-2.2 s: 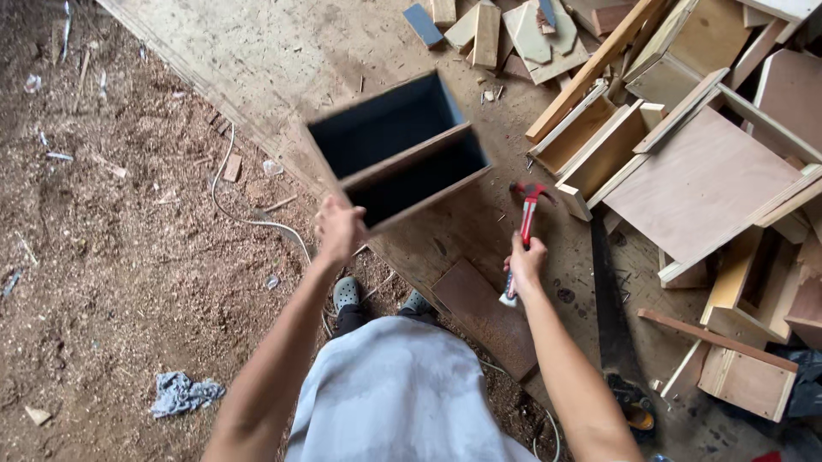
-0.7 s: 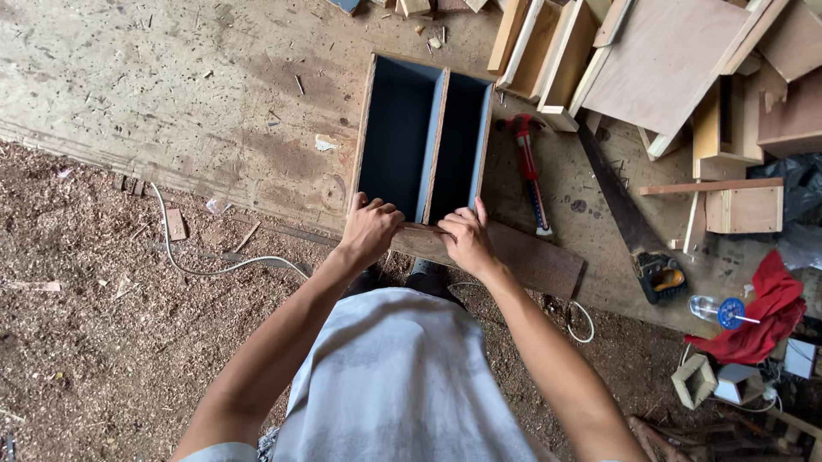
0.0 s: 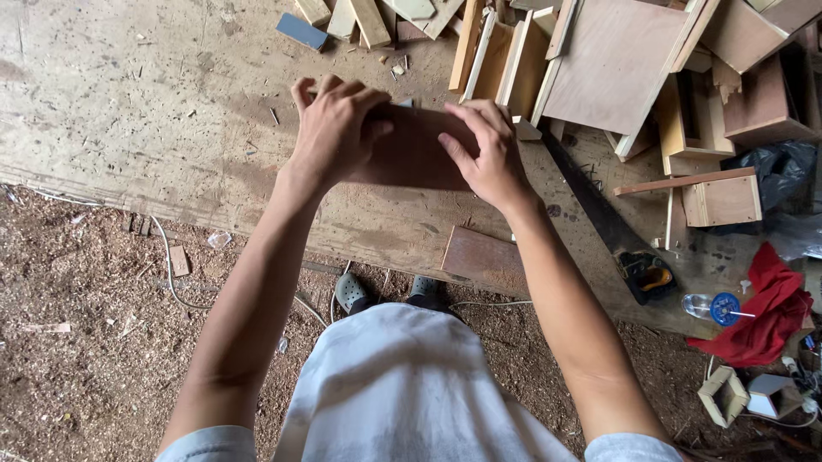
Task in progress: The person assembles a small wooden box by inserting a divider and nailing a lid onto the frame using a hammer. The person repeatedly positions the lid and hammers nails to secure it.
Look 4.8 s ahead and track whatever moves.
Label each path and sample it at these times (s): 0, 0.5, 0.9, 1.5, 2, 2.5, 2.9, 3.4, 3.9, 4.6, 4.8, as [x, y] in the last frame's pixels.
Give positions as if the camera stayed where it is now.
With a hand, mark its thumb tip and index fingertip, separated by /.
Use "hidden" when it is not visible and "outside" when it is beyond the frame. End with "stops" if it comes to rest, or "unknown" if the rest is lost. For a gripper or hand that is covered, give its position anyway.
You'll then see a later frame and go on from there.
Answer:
wooden box with divider: [405, 145] [397, 106] [394, 117] [416, 110] [423, 128] [423, 128] [423, 128] [423, 128] [423, 128] [423, 128] [413, 120]
small metal nail: hidden hidden hidden hidden hidden [542, 216] [520, 233] [519, 233] hidden hidden hidden
left hand: [390, 124]/[387, 99] [379, 165]/[376, 51] [356, 143]/[393, 50] [390, 152]/[404, 49] [518, 206]/[526, 199] [499, 227]/[499, 225] [513, 236]/[513, 235] [509, 237]/[511, 236] [518, 209]/[521, 198] [495, 208]/[499, 201] [437, 174]/[444, 170]
right hand: [438, 138]/[447, 109] [434, 168]/[445, 59] [423, 171]/[462, 78] [447, 163]/[488, 74] [526, 205]/[525, 202] [539, 223]/[538, 219] [533, 219]/[534, 222] [529, 217]/[528, 213] [533, 206]/[534, 203] [491, 191]/[484, 121] [455, 173]/[440, 126]

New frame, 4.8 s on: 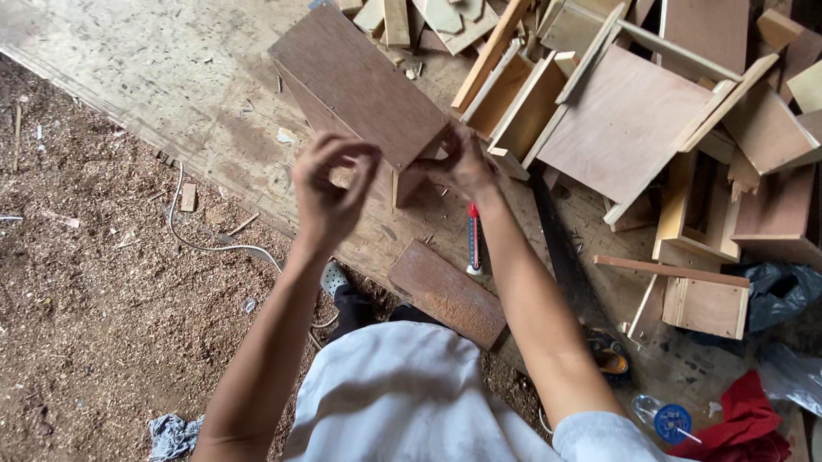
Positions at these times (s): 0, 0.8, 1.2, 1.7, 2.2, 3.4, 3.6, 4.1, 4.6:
wooden box with divider: [360, 96] [329, 115] [322, 117] [328, 112] [328, 114] [331, 108] [332, 109] [330, 105] [351, 106]
red claw hammer: [473, 225] [467, 199] [465, 209] [462, 133] [433, 119] [425, 121] [427, 123] [428, 125] [441, 80]
small metal nail: hidden hidden [347, 124] [332, 133] [327, 141] [319, 141] [319, 142] [321, 141] hidden
left hand: [371, 157]/[377, 155] [350, 126]/[349, 119] [344, 130]/[340, 123] [327, 139]/[330, 132] [323, 146]/[323, 140] [315, 147]/[313, 140] [315, 148]/[314, 140] [318, 147]/[319, 137] [329, 42]/[332, 30]
right hand: [405, 164]/[410, 115] [443, 223]/[472, 209] [453, 221]/[459, 218] [447, 173]/[451, 141] [424, 168]/[428, 137] [419, 170]/[421, 140] [418, 169]/[420, 150] [392, 173]/[418, 160] [408, 133]/[441, 114]

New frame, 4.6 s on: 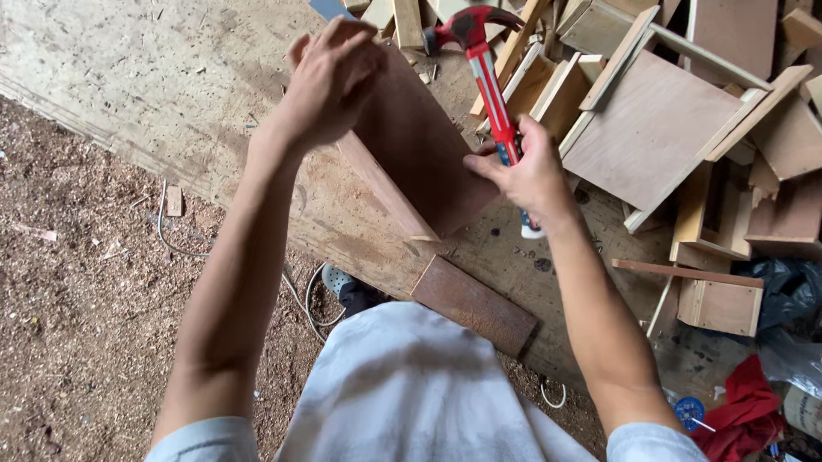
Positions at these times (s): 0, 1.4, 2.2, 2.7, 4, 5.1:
wooden box with divider: [411, 151] [448, 186] [443, 176] [440, 188] [448, 190] [488, 221]
red claw hammer: [495, 109] [535, 90] [526, 159] [522, 159] [534, 150] [616, 162]
small metal nail: hidden hidden [433, 157] [444, 168] [479, 178] hidden
left hand: [380, 75]/[383, 61] [401, 241]/[406, 234] [427, 158]/[427, 150] [438, 166]/[440, 161] [473, 184]/[468, 179] [476, 221]/[477, 205]
right hand: [463, 170]/[492, 143] [504, 119]/[520, 112] [503, 191]/[514, 178] [501, 194]/[512, 182] [498, 191]/[524, 169] [556, 200]/[584, 195]

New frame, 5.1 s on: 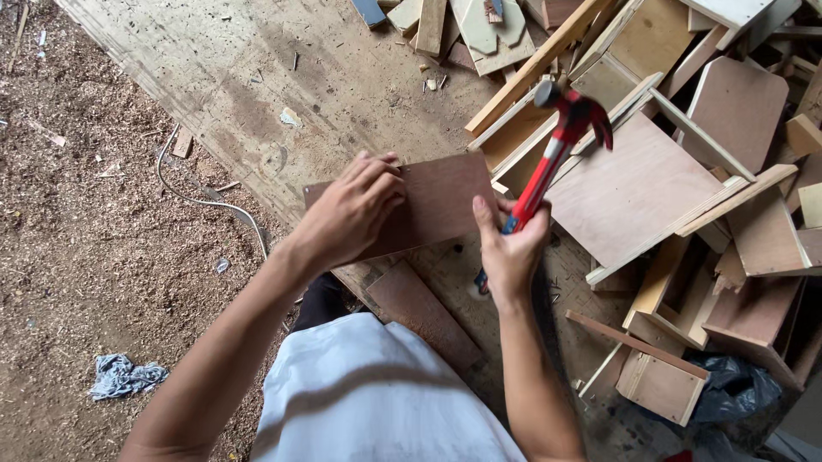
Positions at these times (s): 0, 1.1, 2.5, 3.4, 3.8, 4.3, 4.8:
wooden box with divider: [408, 205] [400, 230] [398, 230] [399, 224] [396, 224] stops
red claw hammer: [539, 180] [488, 200] [473, 229] [476, 229] [472, 235] [474, 251] [472, 262]
left hand: [394, 199]/[400, 186] [403, 257]/[406, 249] stops
right hand: [475, 202]/[507, 207] [447, 235]/[474, 221] [459, 257]/[455, 253] [464, 260]/[462, 257] [462, 266]/[465, 263] [476, 281]/[477, 274] [475, 291]/[479, 286]

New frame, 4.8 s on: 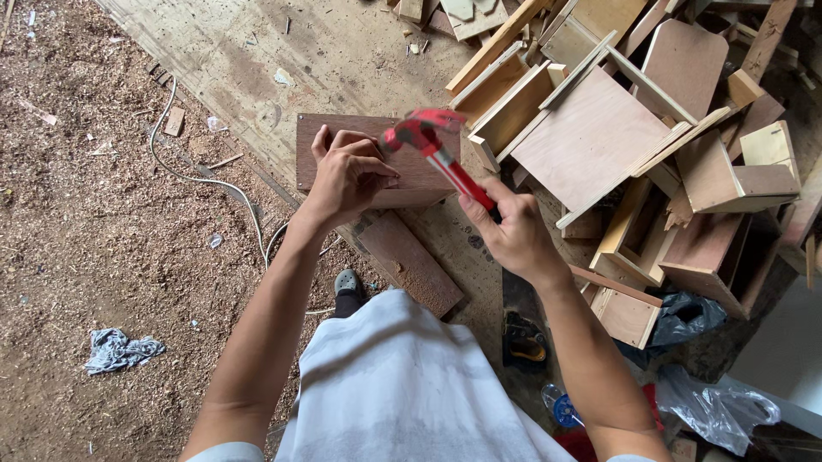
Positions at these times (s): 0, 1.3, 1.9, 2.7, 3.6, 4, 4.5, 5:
red claw hammer: [460, 177] [462, 211] [457, 210] [459, 215] [461, 216] [467, 206] [468, 202] [502, 201]
left hand: [393, 184]/[396, 179] [386, 183]/[394, 181] [385, 185]/[394, 180] [386, 187]/[393, 183] [387, 186]/[395, 187] [393, 190]/[396, 181] [392, 191]/[398, 184] [392, 192]/[398, 161]
right hand: [464, 200]/[466, 203] [466, 231]/[471, 225] [461, 233]/[465, 225] [462, 234]/[466, 226] [464, 236]/[466, 227] [467, 229]/[467, 226] [469, 223]/[479, 231] [501, 220]/[498, 238]

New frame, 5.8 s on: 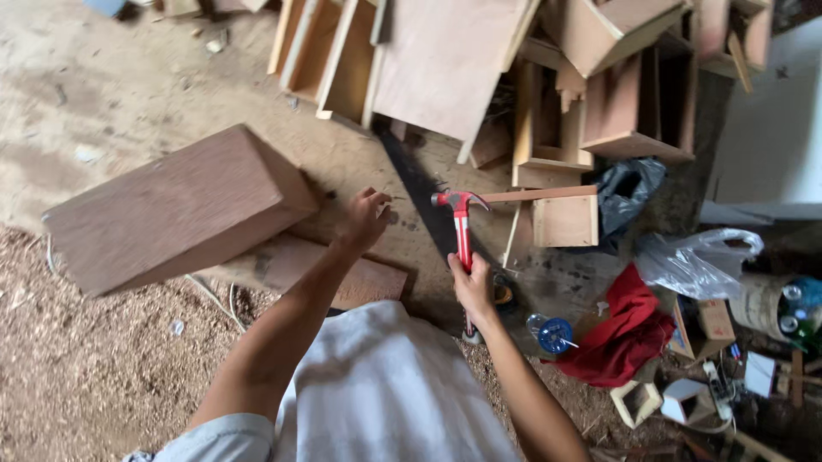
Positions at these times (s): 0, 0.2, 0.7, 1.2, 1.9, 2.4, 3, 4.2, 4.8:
wooden box with divider: [180, 209] [180, 209] [180, 209] [180, 209] [180, 209] [181, 230] [184, 224] [183, 218] [177, 226]
red claw hammer: [464, 250] [475, 248] [460, 250] [436, 187] [261, 212] [252, 186] [245, 193] [269, 234] [271, 222]
small metal nail: hidden hidden hidden [394, 212] [232, 268] [197, 246] [212, 241] [210, 233] [206, 240]
left hand: [390, 203]/[389, 197] [404, 185]/[404, 182] [387, 213]/[388, 206] [387, 219]/[385, 210] [245, 271]/[231, 261] [193, 247]/[191, 239] [208, 245]/[205, 237] [202, 241]/[199, 233] [206, 251]/[199, 240]
right hand: [451, 254]/[456, 265] [461, 256]/[465, 263] [447, 255]/[451, 261] [406, 221]/[426, 210] [236, 275]/[262, 253] [240, 237]/[255, 217] [240, 231]/[255, 229] [278, 264]/[313, 252] [287, 255]/[324, 248]

